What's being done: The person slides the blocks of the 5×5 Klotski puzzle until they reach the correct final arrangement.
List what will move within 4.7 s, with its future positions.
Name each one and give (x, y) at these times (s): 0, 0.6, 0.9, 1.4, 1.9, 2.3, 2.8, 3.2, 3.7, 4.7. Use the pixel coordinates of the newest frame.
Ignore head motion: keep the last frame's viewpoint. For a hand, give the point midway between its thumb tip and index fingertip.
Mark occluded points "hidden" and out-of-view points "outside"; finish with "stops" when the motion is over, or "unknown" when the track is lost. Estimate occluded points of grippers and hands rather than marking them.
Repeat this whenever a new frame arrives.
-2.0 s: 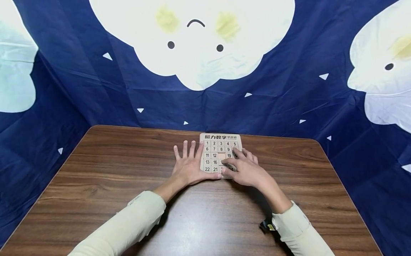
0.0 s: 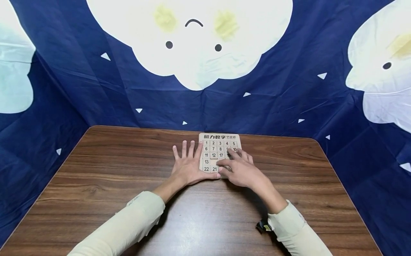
wooden number tile 13: (206, 161) (213, 162) (214, 162) (214, 162) (214, 162) (214, 162) (214, 162) (213, 162) (213, 156) (213, 155)
right hand: (213, 167) (207, 167) (208, 167) (202, 163) (205, 167) (211, 160) (203, 162) (210, 167) (210, 162) (212, 164)

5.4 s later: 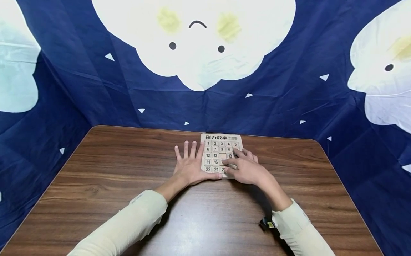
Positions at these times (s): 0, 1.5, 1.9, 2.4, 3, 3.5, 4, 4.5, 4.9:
right hand: (218, 165) (214, 160) (206, 161) (210, 164) (200, 169) (214, 170) (212, 175) (207, 174) (220, 173)

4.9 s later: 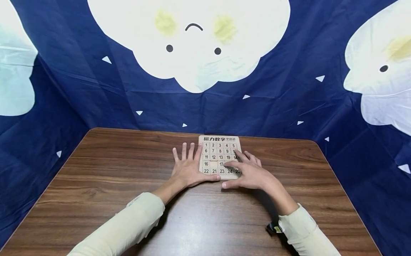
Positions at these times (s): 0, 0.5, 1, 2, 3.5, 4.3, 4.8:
right hand: (218, 175) (210, 176) (224, 174) (223, 169) (228, 168) (231, 174) (231, 169)

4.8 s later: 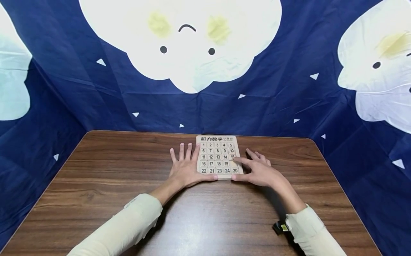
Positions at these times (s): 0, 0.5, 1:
right hand: (228, 168) (229, 179) (228, 172)

